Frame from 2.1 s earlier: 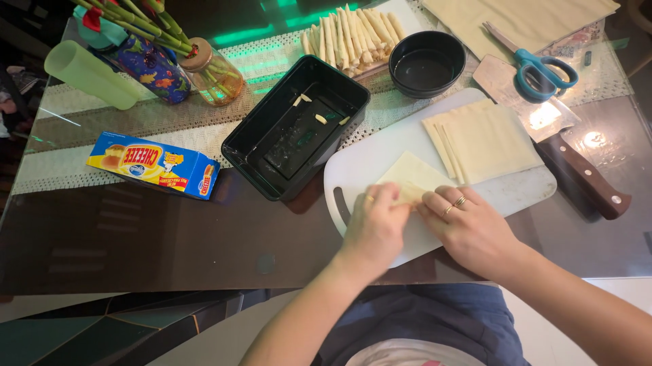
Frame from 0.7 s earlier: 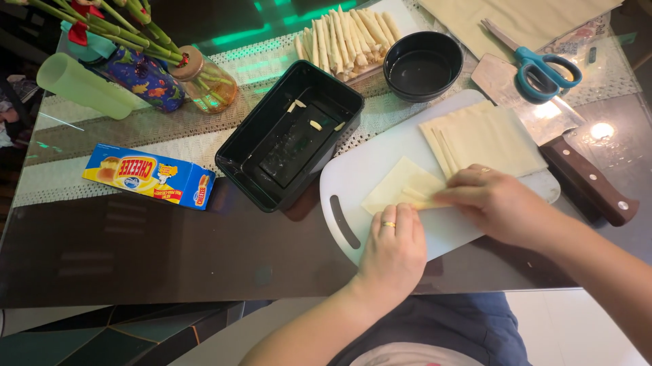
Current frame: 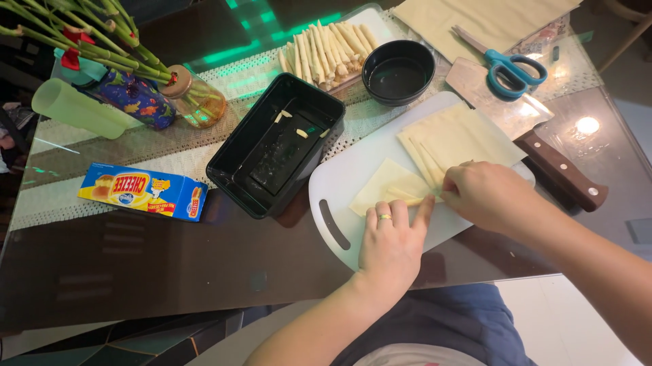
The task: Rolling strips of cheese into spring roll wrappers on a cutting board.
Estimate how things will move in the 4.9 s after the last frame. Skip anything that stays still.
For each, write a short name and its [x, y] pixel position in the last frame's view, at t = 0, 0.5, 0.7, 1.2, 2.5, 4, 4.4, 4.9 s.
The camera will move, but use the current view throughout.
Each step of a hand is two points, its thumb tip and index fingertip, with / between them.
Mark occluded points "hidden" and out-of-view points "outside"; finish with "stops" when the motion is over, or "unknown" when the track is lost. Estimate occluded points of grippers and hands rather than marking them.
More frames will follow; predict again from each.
spring roll wrapper with cheese filling: [392, 191] [393, 189] [391, 188] [389, 187] [392, 203] [387, 200] [391, 203] [397, 205]
left hand: [408, 232]/[428, 194] [410, 231]/[430, 195] [409, 232]/[428, 195] [407, 229]/[419, 192] [360, 221]/[361, 202] [358, 209]/[352, 203] [360, 210]/[356, 208] [371, 219]/[363, 199]
right hand: [447, 196]/[454, 193] [441, 204]/[453, 197] [434, 198]/[448, 191] [432, 196]/[433, 188] [441, 255]/[410, 215] [423, 248]/[402, 203] [424, 235]/[404, 202] [424, 236]/[407, 204]

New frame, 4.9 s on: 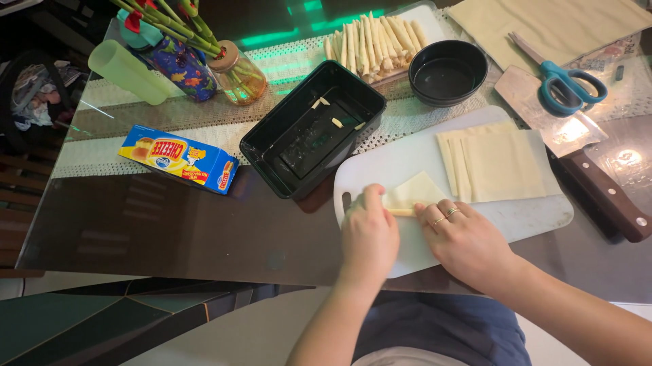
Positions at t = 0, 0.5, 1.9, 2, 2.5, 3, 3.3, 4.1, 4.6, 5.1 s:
spring roll wrapper with cheese filling: [413, 200] [410, 201] [406, 217] [407, 216] [406, 211] [404, 210] [398, 215] [386, 188] [373, 103] [379, 84]
left hand: [385, 212]/[380, 191] [375, 215]/[387, 202] [370, 220]/[381, 222] [367, 218]/[379, 220] [385, 234]/[391, 216] [381, 231]/[392, 215] [379, 221]/[384, 216] [389, 217]/[401, 194] [373, 85]/[384, 81] [399, 63]/[410, 69]
right hand: [436, 234]/[423, 200] [443, 240]/[426, 212] [436, 227]/[432, 221] [440, 226]/[435, 220] [436, 255]/[413, 216] [429, 241]/[410, 212] [418, 214]/[413, 213] [397, 211]/[401, 201] [414, 92]/[416, 88] [397, 103]/[407, 40]

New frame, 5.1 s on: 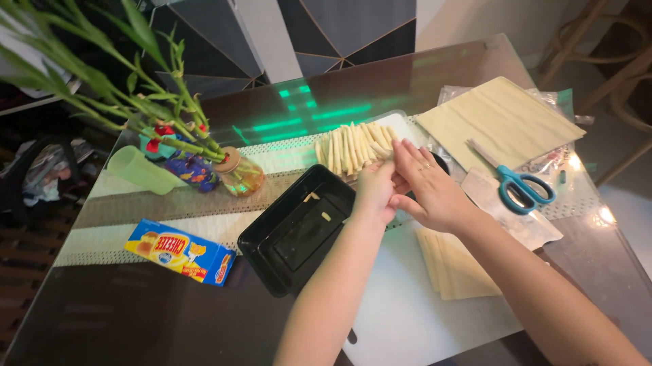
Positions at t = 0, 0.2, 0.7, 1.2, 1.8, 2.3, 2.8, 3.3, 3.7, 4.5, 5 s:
spring roll wrapper with cheese filling: [374, 171] [375, 164] [379, 150] [378, 162] [352, 181] [352, 182] [359, 178] [391, 167] [415, 131] [389, 125] hidden
left hand: [391, 153]/[401, 158] [367, 145]/[379, 145] [387, 149]/[399, 149] [377, 158]/[385, 146] [359, 178]/[359, 166] [364, 186]/[360, 176] [363, 178]/[363, 164] [382, 168]/[388, 156] [404, 144]/[408, 132] [338, 126]/[331, 112] [358, 212]/[356, 204]
right hand: [391, 200]/[397, 146] [401, 201]/[395, 160] [385, 184]/[390, 131] [390, 178]/[387, 169] [373, 199]/[380, 191] [364, 206]/[372, 203] [399, 175]/[405, 182] [396, 195]/[385, 153] [415, 131]/[410, 135] [384, 132]/[397, 129] [432, 207]/[429, 196]

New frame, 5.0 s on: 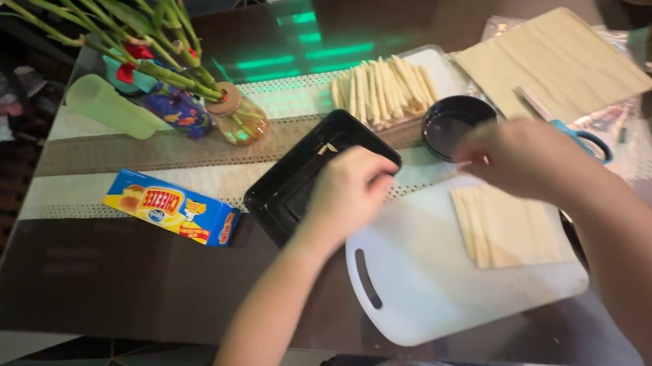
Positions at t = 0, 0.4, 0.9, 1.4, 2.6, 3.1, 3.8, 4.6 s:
square spring roll wrapper: hidden [513, 226] [473, 230] [447, 260] stops
black rectangular plastic container: [311, 175] [311, 175] [311, 175] [332, 188] [426, 232] [455, 127] [318, 168] [301, 166]
bunch of small cheese pieces: [327, 149] [327, 149] [330, 167] [332, 181] hidden [468, 296] stops
left hand: [388, 175]/[387, 167] [478, 224]/[480, 193] [397, 164]/[394, 137] [298, 168]/[294, 166] [355, 232]/[338, 199] [367, 278]/[361, 266] [338, 223]/[341, 227] outside
right hand: [467, 171]/[463, 159] [502, 224]/[496, 187] [482, 240]/[468, 239] [411, 171]/[399, 162] [481, 236]/[514, 212] [541, 151]/[524, 139] [392, 166]/[403, 140] outside

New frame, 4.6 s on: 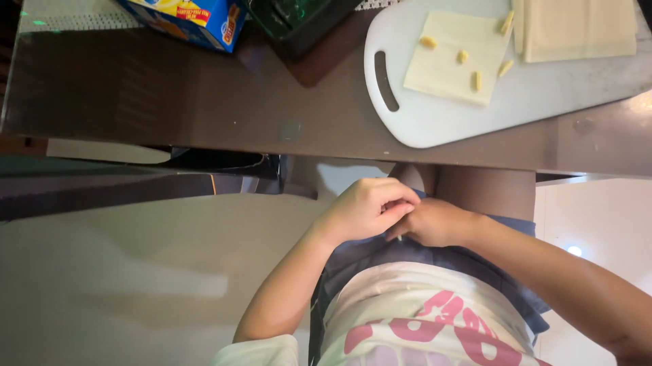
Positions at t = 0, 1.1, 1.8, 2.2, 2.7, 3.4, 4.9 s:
square spring roll wrapper: [457, 57] [457, 57] [457, 57] [447, 45] [454, 42] [442, 40] [442, 40]
bunch of small cheese pieces: [471, 58] [452, 49] [454, 48] [450, 42] [457, 34] [448, 31] [455, 19]
left hand: [408, 208]/[413, 201] [420, 63]/[419, 55] [440, 95]/[437, 67] [441, 99]/[431, 57] [441, 82]/[434, 53] [428, 73]/[434, 49] [418, 64]/[422, 55]
right hand: [407, 235]/[389, 239] [454, 77]/[446, 64] [467, 79]/[456, 62] [469, 90]/[466, 85] [500, 34]/[491, 25] [461, 61]/[460, 49] [499, 82]/[487, 71]

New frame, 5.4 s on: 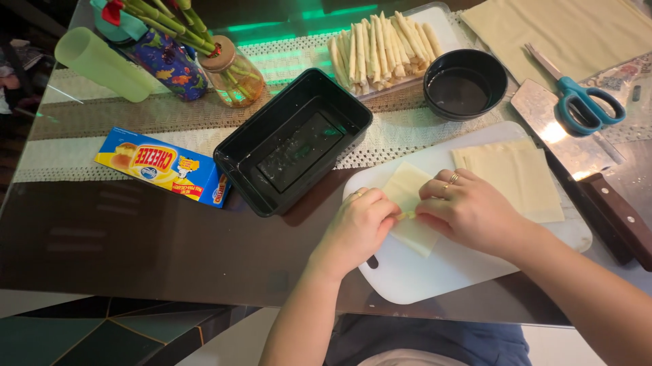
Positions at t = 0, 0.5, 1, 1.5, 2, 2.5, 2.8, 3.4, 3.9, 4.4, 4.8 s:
bunch of small cheese pieces: [407, 215] [423, 210] [418, 208] [407, 211] [410, 212] [410, 213] [415, 215] [411, 220] hidden hidden hidden
left hand: [394, 219]/[397, 214] [414, 216]/[410, 211] [413, 209]/[410, 204] [402, 219]/[402, 208] [401, 223]/[405, 210] [398, 214]/[401, 200] [411, 265]/[406, 240] [419, 234]/[404, 214] [398, 229]/[401, 222] [393, 217]/[397, 207] [404, 236]/[405, 226]
right hand: [428, 223]/[424, 214] [443, 216]/[438, 204] [431, 218]/[425, 205] [416, 222]/[410, 206] [422, 220]/[422, 209] [429, 220]/[418, 204] [442, 218]/[436, 208] [431, 234]/[421, 215] [441, 224]/[432, 213] [451, 229]/[423, 217] [438, 245]/[420, 218]

